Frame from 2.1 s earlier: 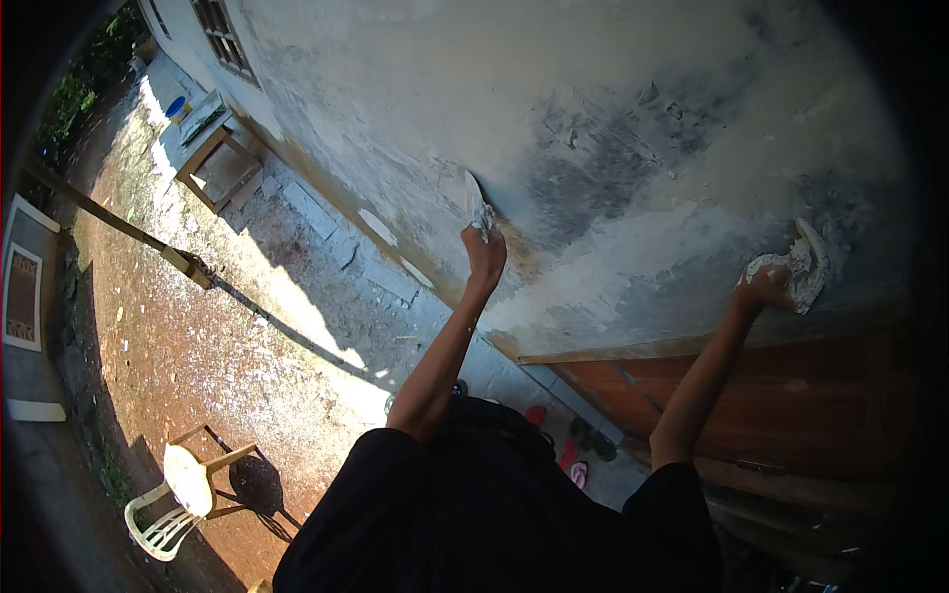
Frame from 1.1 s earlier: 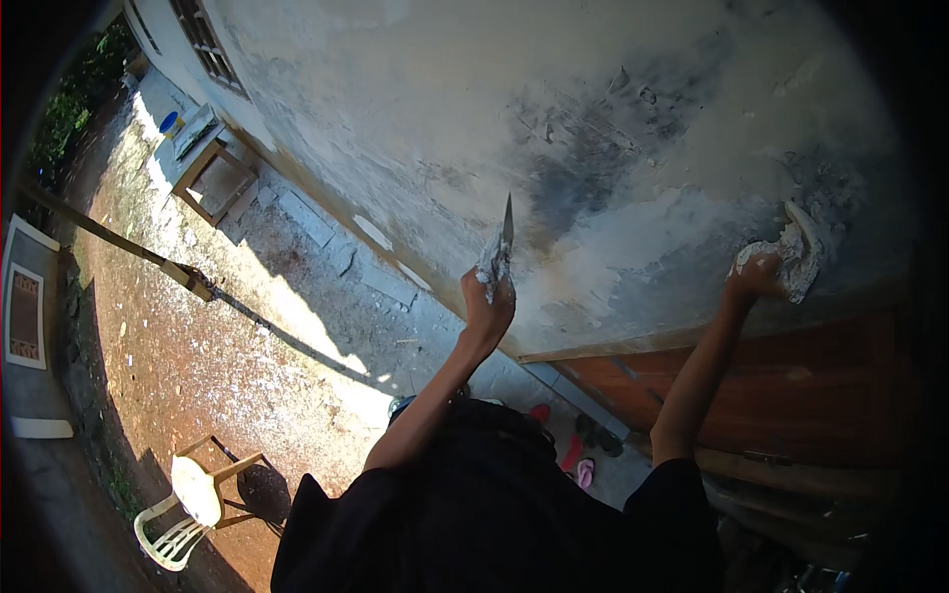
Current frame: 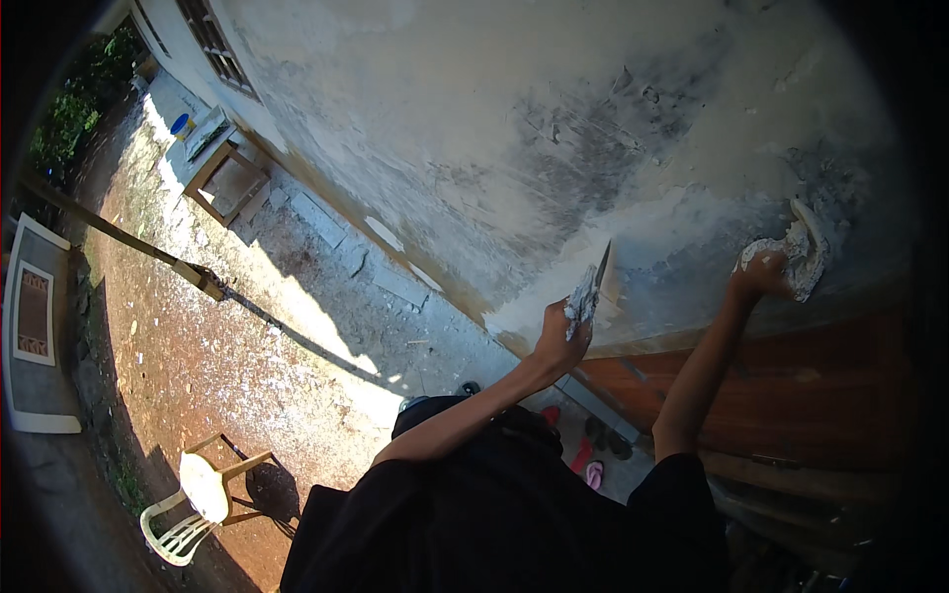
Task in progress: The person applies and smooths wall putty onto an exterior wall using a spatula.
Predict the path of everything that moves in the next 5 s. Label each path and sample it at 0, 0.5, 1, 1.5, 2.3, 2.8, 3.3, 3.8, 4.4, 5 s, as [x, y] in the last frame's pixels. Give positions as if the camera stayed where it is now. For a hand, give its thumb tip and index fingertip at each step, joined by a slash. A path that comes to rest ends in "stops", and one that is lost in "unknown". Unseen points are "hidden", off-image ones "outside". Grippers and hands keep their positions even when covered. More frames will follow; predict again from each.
wide putty-covered spatula: [592, 285] [580, 228] [484, 190] [500, 149] [612, 170] [558, 109] [596, 145] [584, 177] [586, 157] [570, 221]
left hand: [580, 315]/[581, 299] [598, 277]/[600, 263] [498, 215]/[497, 216] [530, 195]/[532, 181] [634, 233]/[639, 208] [589, 173]/[594, 144] [551, 218]/[549, 175] [530, 176]/[544, 162] [545, 172]/[541, 175] [502, 243]/[525, 239]
right hand: [761, 230]/[770, 224] [760, 231]/[773, 227] [759, 233]/[775, 231] [768, 237]/[787, 237] [776, 233]/[795, 228] [763, 236]/[795, 234] [757, 245]/[788, 236] [588, 253]/[619, 223] [603, 198]/[615, 196] [522, 259]/[557, 243]

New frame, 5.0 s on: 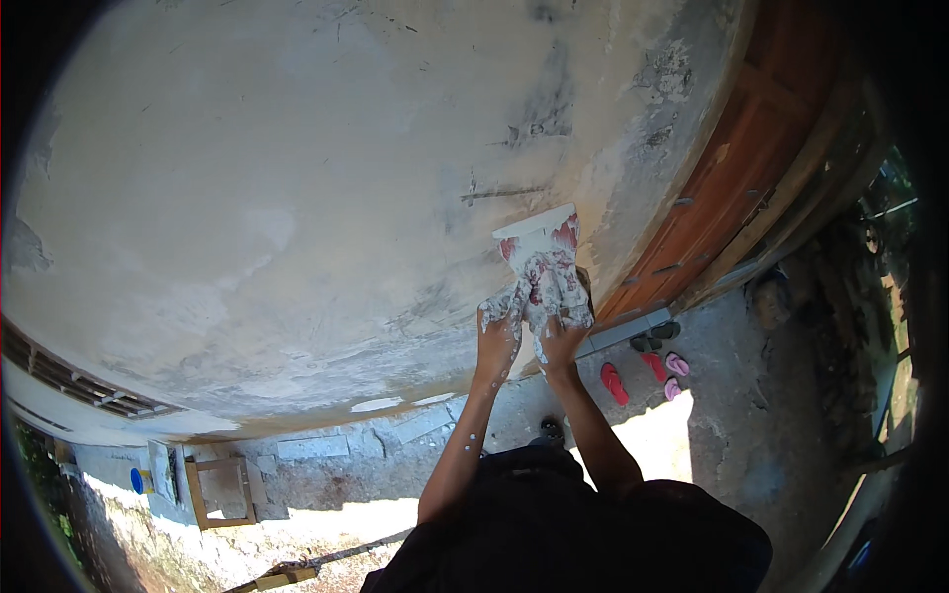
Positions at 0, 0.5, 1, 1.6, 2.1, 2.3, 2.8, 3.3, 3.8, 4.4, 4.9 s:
wide putty-covered spatula: [540, 255] [508, 217] [524, 180] [513, 217] [558, 159] [516, 230] [496, 237] [546, 218] [531, 168] [542, 188] [591, 171]
left hand: [512, 315]/[520, 296] [464, 350]/[470, 341] [421, 346]/[424, 339] [413, 339]/[423, 330] [412, 341]/[421, 331] [413, 342]/[420, 332] [415, 342]/[420, 335] [409, 342]/[416, 334] [413, 345]/[417, 337] stops
right hand: [548, 308]/[557, 275] [493, 264]/[504, 240] [514, 233]/[525, 203] [513, 258]/[517, 234] [537, 218]/[555, 194] [525, 270]/[528, 238] [503, 271]/[498, 233] [545, 254]/[551, 230] [524, 234]/[540, 202] [526, 248]/[540, 210] [563, 229]/[585, 202]

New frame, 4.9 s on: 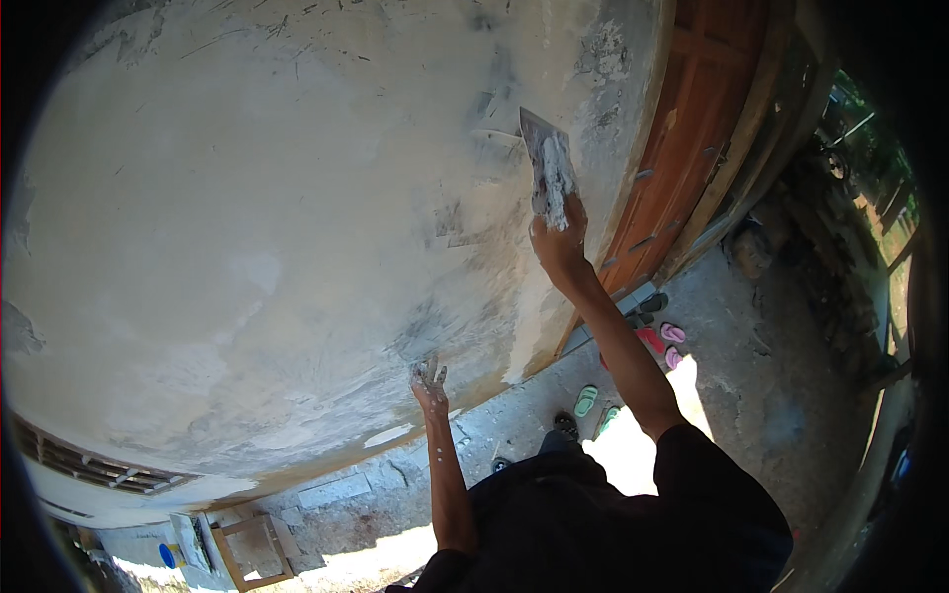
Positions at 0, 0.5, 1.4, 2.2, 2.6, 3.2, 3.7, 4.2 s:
wide putty-covered spatula: [549, 162] [491, 253] [537, 138] [485, 256] [519, 151] [503, 179] [517, 122] [523, 175]
left hand: [415, 367]/[418, 359] [417, 381]/[421, 375] stops
right hand: [534, 222]/[549, 192] [510, 284]/[503, 250] [529, 199]/[540, 176] [492, 284]/[485, 251] [515, 214]/[524, 191] [509, 235]/[516, 205] [517, 192]/[529, 163] [531, 233]/[532, 200]

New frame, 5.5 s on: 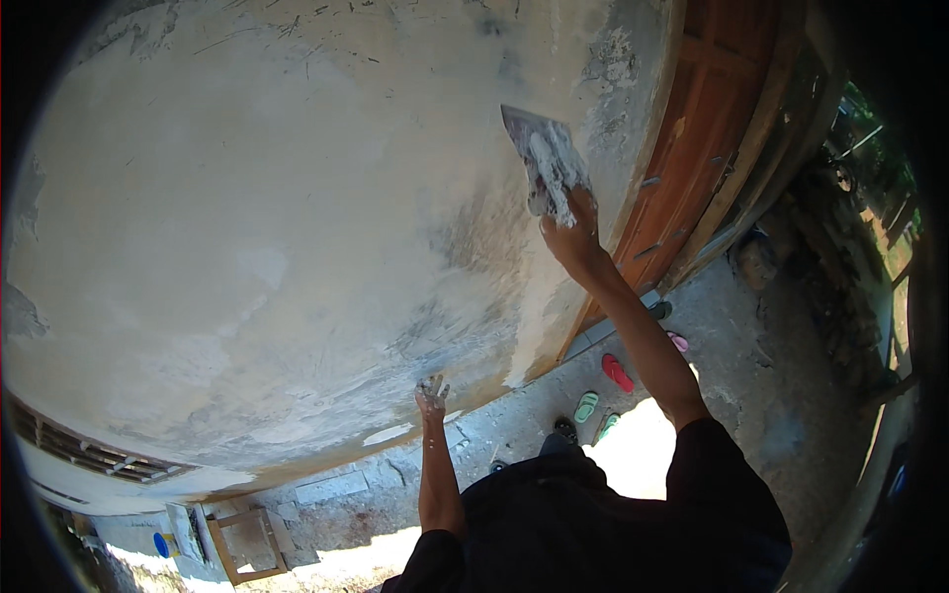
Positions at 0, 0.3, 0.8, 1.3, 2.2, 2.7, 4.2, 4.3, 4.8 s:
wide putty-covered spatula: [543, 153] [479, 231] [545, 158] [545, 183] [468, 259] [497, 204] [466, 242] [457, 284] [517, 87]
right hand: [537, 218]/[539, 183] [496, 264]/[479, 242] [533, 222]/[535, 187] [531, 238]/[534, 199] [481, 280]/[471, 248] [498, 244]/[492, 204] [488, 273]/[460, 247] [487, 308]/[454, 282] [523, 150]/[529, 121]

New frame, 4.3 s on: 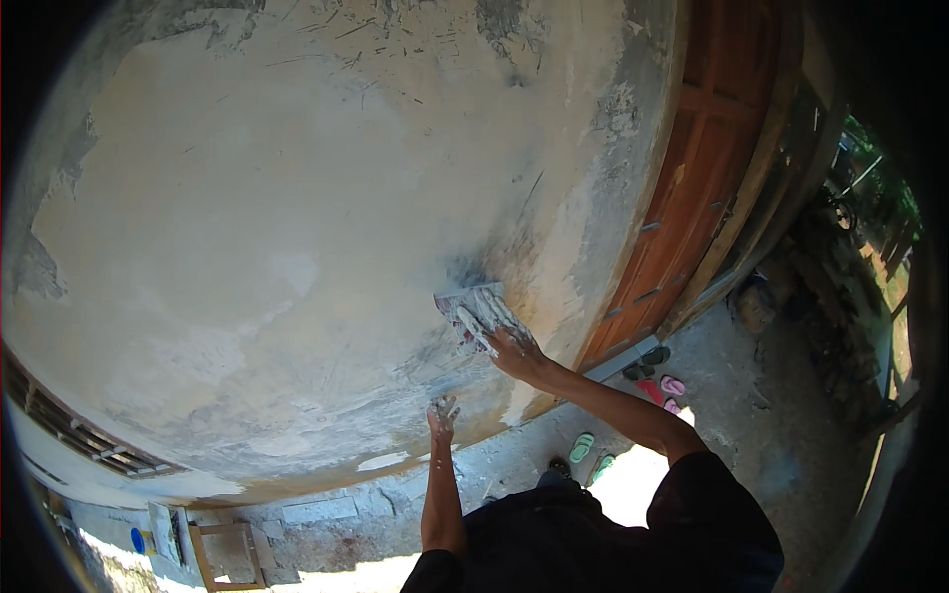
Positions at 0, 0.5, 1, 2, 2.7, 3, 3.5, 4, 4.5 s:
wide putty-covered spatula: [474, 311] [541, 136] [582, 88] [495, 298] [498, 325] [505, 270] [497, 328] [516, 274] [494, 306]
right hand: [500, 336]/[472, 308] [543, 193]/[549, 167] [577, 164]/[590, 135] [504, 320]/[490, 293] [518, 344]/[506, 313] [510, 303]/[512, 262] [517, 338]/[507, 314] [548, 287]/[544, 268] [504, 339]/[504, 310]

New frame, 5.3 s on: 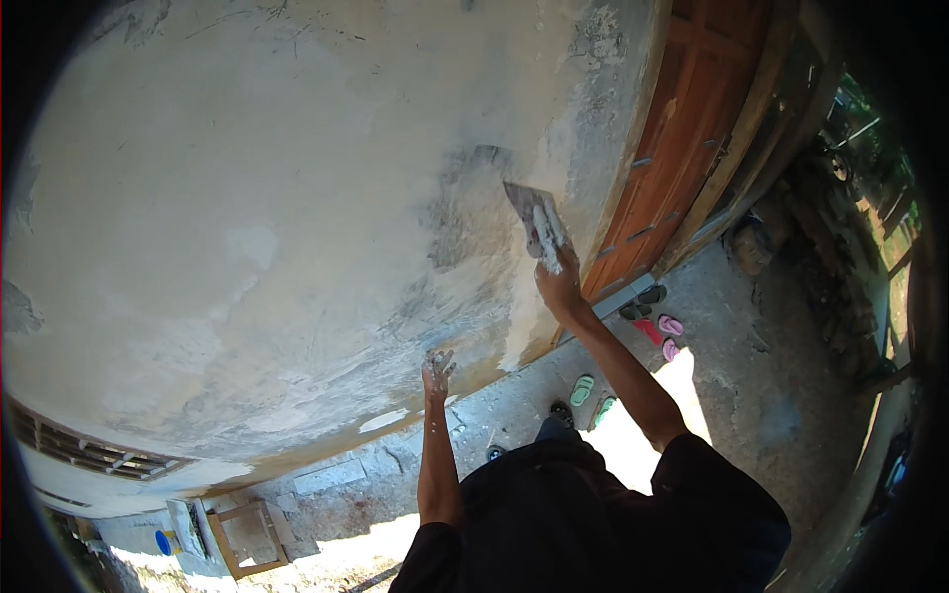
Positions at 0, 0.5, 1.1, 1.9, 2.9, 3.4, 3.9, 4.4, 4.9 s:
wide putty-covered spatula: [535, 216] [484, 250] [454, 266] [459, 297] [523, 122] [500, 266] [487, 215] [507, 58] [470, 231]
right hand: [540, 258]/[543, 227] [512, 285]/[503, 256] [478, 298]/[462, 266] [480, 317]/[465, 292] [521, 197]/[530, 171] [522, 290]/[507, 263] [502, 255]/[496, 226] [513, 128]/[519, 100] [496, 264]/[474, 237]

